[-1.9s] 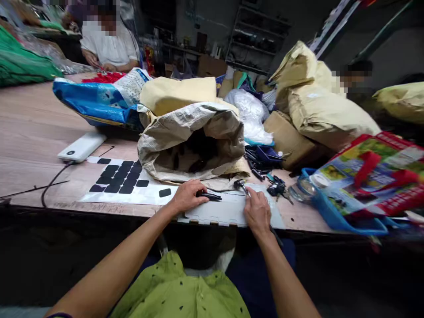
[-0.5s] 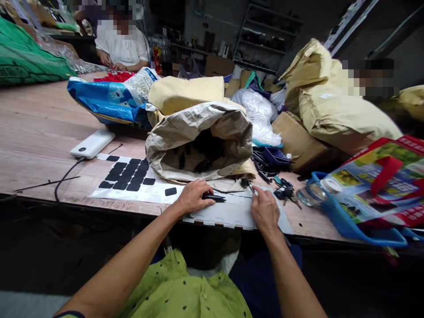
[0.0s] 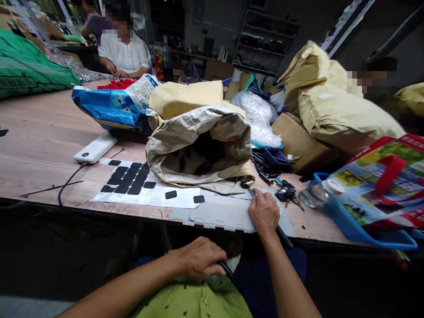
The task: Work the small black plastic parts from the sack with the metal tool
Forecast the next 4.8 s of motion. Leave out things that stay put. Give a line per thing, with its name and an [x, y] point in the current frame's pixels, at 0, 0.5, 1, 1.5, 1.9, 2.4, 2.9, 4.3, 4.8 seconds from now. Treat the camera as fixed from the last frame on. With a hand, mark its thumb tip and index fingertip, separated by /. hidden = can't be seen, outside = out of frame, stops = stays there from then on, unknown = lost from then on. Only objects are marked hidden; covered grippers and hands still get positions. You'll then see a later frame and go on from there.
small metal hammer with black handle: [253, 193] [253, 193] [252, 192] [252, 193] [257, 190] [221, 203] [231, 199] [250, 196] [250, 196]
left hand: [225, 271]/[225, 263] [206, 271]/[212, 264] [185, 168]/[179, 168] [215, 202]/[213, 197] stops
right hand: [256, 197]/[254, 189] [256, 198]/[254, 189] [256, 198]/[254, 189] [255, 198]/[254, 189] [257, 197]/[256, 186] [226, 210]/[221, 195] [236, 207]/[232, 193] [254, 201]/[252, 192] [254, 202]/[253, 191]

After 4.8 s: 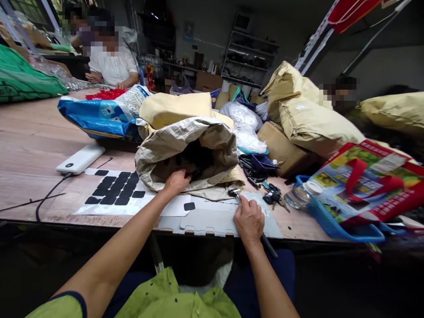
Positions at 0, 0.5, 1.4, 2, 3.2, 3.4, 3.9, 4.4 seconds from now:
small metal hammer with black handle: [239, 200] [238, 199] [214, 208] [221, 206] [240, 196] stops
left hand: [190, 174]/[189, 174] [199, 200]/[204, 196] [204, 209]/[205, 205] [203, 209]/[206, 204] [193, 258]/[199, 251] [205, 277]/[210, 269] [195, 177]/[193, 174] [201, 207]/[201, 202]
right hand: [242, 205]/[241, 195] [242, 205]/[241, 195] [215, 217]/[212, 202] [225, 214]/[221, 201] [243, 202]/[241, 193] stops

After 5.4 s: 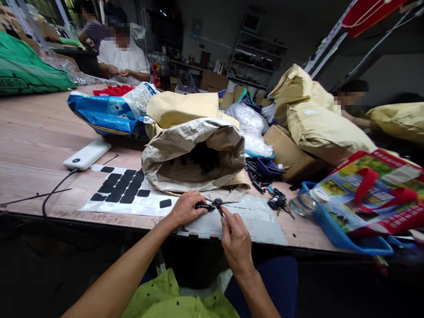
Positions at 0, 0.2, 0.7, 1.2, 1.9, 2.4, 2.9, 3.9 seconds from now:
small metal hammer with black handle: [221, 212] [230, 209] [246, 202] stops
small black plastic part: [204, 207] [206, 207] [206, 206] [205, 206] [221, 278] hidden hidden hidden
left hand: [206, 210]/[206, 206] [206, 210]/[206, 205] [207, 209]/[207, 205] [207, 209]/[207, 205] [211, 280]/[218, 267] [178, 282]/[180, 272] [197, 290]/[197, 286] outside
right hand: [225, 219]/[221, 207] [234, 215]/[231, 203] [248, 205]/[246, 198] [327, 161]/[383, 147] [251, 196]/[249, 194] stops

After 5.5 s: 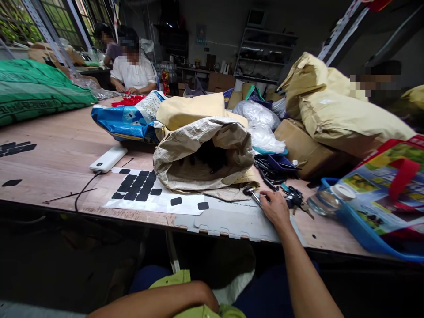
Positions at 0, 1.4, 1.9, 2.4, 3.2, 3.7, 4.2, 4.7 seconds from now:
small metal hammer with black handle: [257, 200] [257, 200] [257, 200] [257, 200] [257, 200] [257, 200] [258, 202] [252, 207]
small black plastic part: hidden hidden hidden hidden [202, 181] [216, 208] [213, 207] [213, 207]
right hand: [262, 195]/[261, 193] [264, 196]/[261, 193] [264, 196]/[261, 193] [264, 196]/[261, 193] [264, 196]/[261, 193] [263, 196]/[260, 193] [260, 201]/[263, 201] [253, 217]/[255, 206]

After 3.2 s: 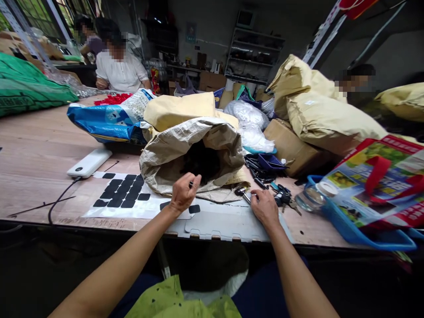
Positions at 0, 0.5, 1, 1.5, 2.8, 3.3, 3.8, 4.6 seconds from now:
small metal hammer with black handle: [248, 200] [248, 200] [249, 201] [243, 208] [249, 198] stops
small black plastic part: [191, 184] [207, 211] [204, 210] [204, 210] [206, 209] [232, 295] hidden hidden
left hand: [200, 178]/[198, 186] [214, 217]/[211, 205] [204, 214]/[204, 210] [204, 213]/[204, 208] [206, 212]/[205, 208] [227, 302]/[229, 289] [203, 270]/[205, 258] [184, 184]/[181, 184]
right hand: [255, 195]/[251, 193] [254, 195]/[251, 193] [251, 201]/[253, 200] [243, 218]/[246, 207] [255, 205]/[251, 196] [250, 203]/[251, 195] stops

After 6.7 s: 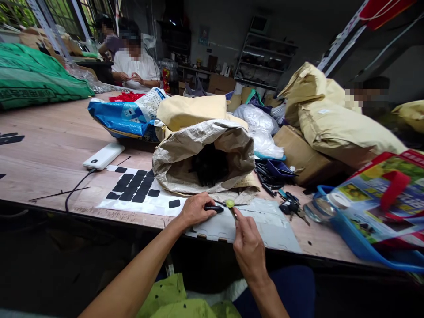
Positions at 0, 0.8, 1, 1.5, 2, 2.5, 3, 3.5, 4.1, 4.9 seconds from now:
small metal hammer with black handle: [234, 214] [259, 207] [275, 228] [275, 228] [275, 228] [275, 228] [275, 228] [275, 228] [275, 228] [264, 207]
small black plastic part: [214, 208] [216, 206] [220, 210] [219, 211] [220, 211] [206, 268] hidden hidden hidden hidden
left hand: [214, 212]/[214, 207] [217, 207]/[217, 205] [219, 210]/[220, 207] [217, 211]/[219, 210] [216, 208]/[219, 207] [206, 275]/[210, 268] [211, 304]/[216, 296] [193, 173]/[193, 167] [211, 211]/[214, 207] [214, 212]/[214, 206]
right hand: [239, 223]/[234, 208] [259, 210]/[259, 200] [226, 218]/[227, 203] [220, 214]/[219, 216] [216, 215]/[219, 213] [228, 213]/[226, 208] [227, 215]/[225, 214] [229, 213]/[226, 214] [230, 212]/[227, 213] [265, 211]/[264, 210]

